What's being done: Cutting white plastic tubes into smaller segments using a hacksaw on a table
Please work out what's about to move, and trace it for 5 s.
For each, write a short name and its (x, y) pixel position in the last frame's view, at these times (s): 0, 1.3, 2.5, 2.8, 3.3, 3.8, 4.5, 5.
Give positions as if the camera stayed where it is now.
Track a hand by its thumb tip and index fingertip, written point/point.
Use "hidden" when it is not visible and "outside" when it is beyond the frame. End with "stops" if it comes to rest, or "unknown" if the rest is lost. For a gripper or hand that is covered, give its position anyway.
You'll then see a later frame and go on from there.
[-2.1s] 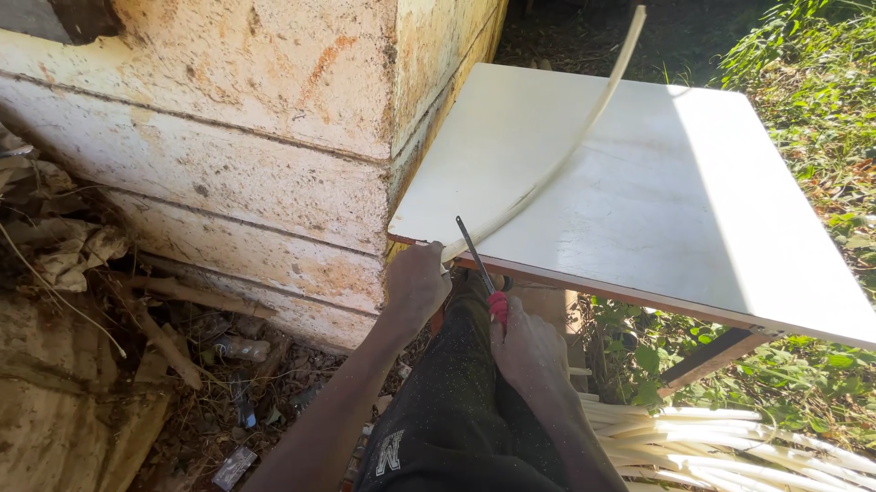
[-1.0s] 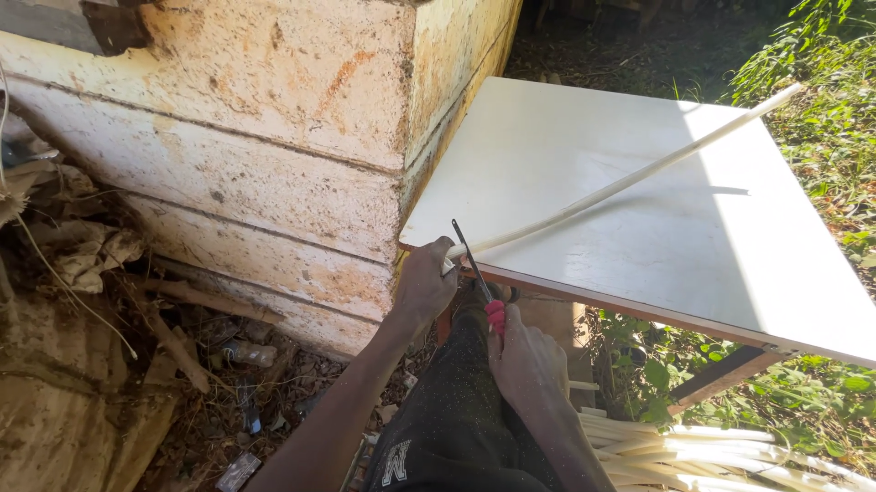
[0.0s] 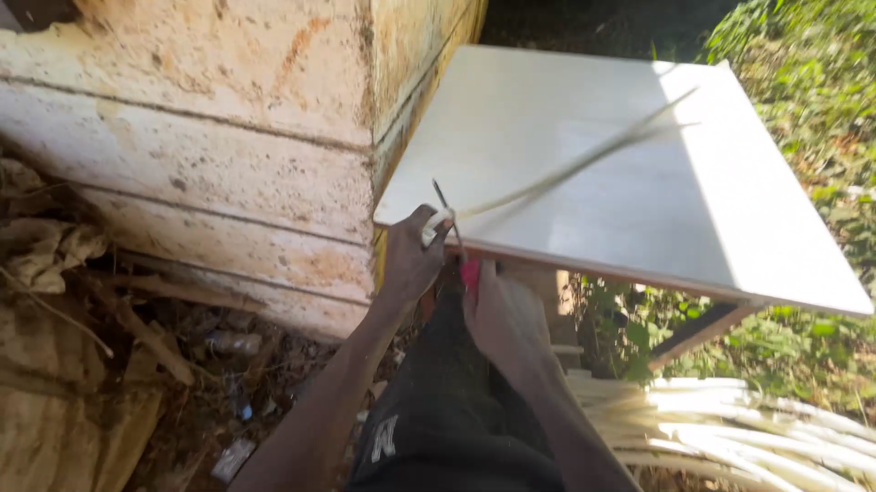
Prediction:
red-handled hacksaw: (467, 265) (522, 231) (565, 262) (576, 318) (560, 345) stops
short white tube segment: (428, 234) (439, 275) (455, 304) (473, 316) (508, 333) (656, 431) (565, 347) (510, 297)
short white tube segment: hidden (462, 279) (468, 297) (488, 305) (524, 320) (681, 418) hidden hidden
left hand: (450, 219)/(445, 227) (462, 259)/(477, 271) (451, 255)/(484, 270) (461, 262)/(509, 287) (521, 302)/(548, 302) (682, 422)/(720, 412) outside (525, 290)/(533, 284)
right hand: (472, 295)/(482, 270) (491, 245)/(498, 253) (540, 264)/(534, 271) (552, 317)/(539, 322) (540, 351)/(524, 345) (541, 354)/(528, 349) (540, 360)/(520, 353) (540, 359)/(520, 352)

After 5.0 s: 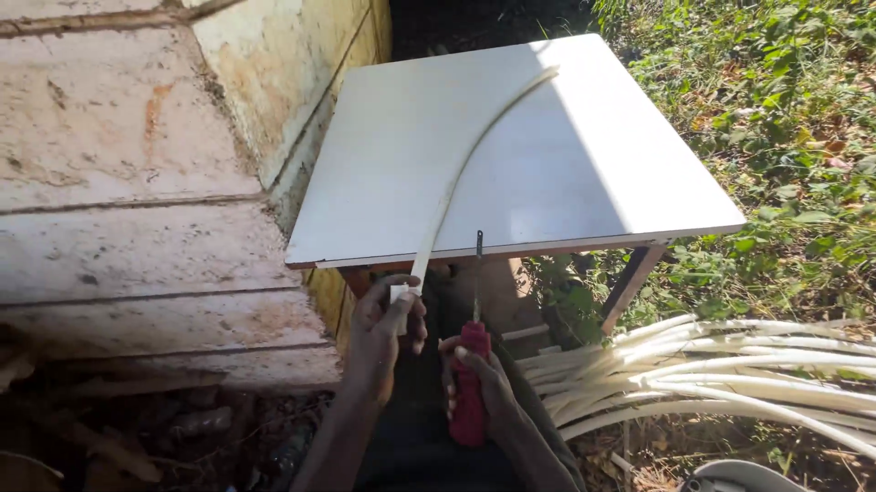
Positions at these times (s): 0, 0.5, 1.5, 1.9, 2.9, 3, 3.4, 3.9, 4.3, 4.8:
red-handled hacksaw: (474, 335) (475, 336) (467, 336) (466, 335) (403, 202) (402, 200) (406, 200) (408, 199) (414, 195) (453, 237)
long curved white plastic tube: (468, 154) (460, 157) (471, 161) (508, 154) (612, 188) (609, 188) (600, 190) (585, 192) (575, 195) (588, 192)
short white tube segment: (400, 301) (403, 289) (380, 275) (388, 259) (405, 226) (407, 224) hidden hidden hidden hidden
left hand: (410, 290)/(421, 283) (399, 263)/(421, 270) (403, 275)/(405, 278) (404, 259)/(398, 269) (412, 249)/(402, 240) (416, 244)/(414, 217) (414, 230)/(408, 206) (399, 243)/(397, 218) (395, 239)/(387, 213) (400, 245)/(394, 226)
right hand: (457, 350)/(442, 349) (459, 352)/(444, 351) (452, 354)/(435, 353) (451, 353)/(436, 352) (402, 239)/(405, 233) (402, 230)/(406, 230) (410, 234)/(412, 233) (414, 230)/(414, 223) (411, 222)/(414, 221) (447, 260)/(455, 263)

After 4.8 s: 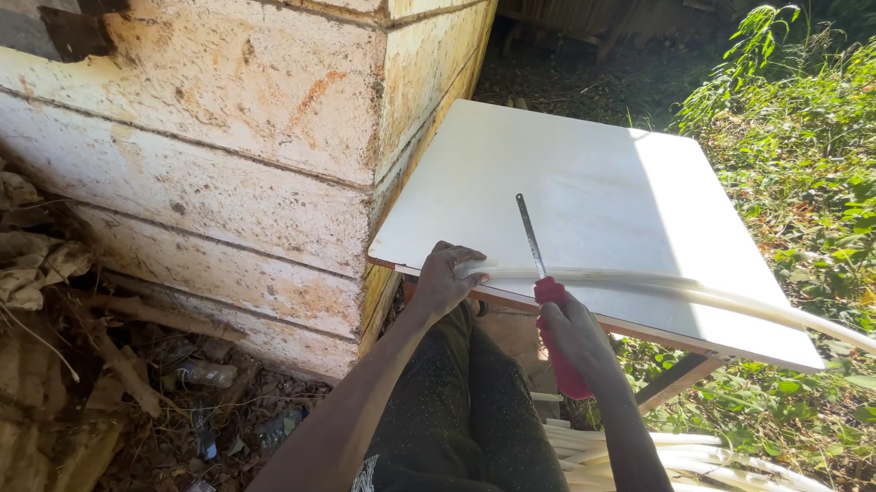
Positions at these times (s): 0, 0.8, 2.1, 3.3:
red-handled hacksaw: (547, 288) (531, 300) (510, 298) (512, 298)
long curved white plastic tube: (684, 290) (677, 291) (670, 283) (668, 298)
left hand: (486, 278)/(485, 258) (482, 273)/(483, 254) (484, 275)/(492, 265) (489, 278)/(497, 271)
right hand: (539, 308)/(538, 313) (533, 323)/(542, 327) (514, 321)/(522, 330) (513, 317)/(523, 326)

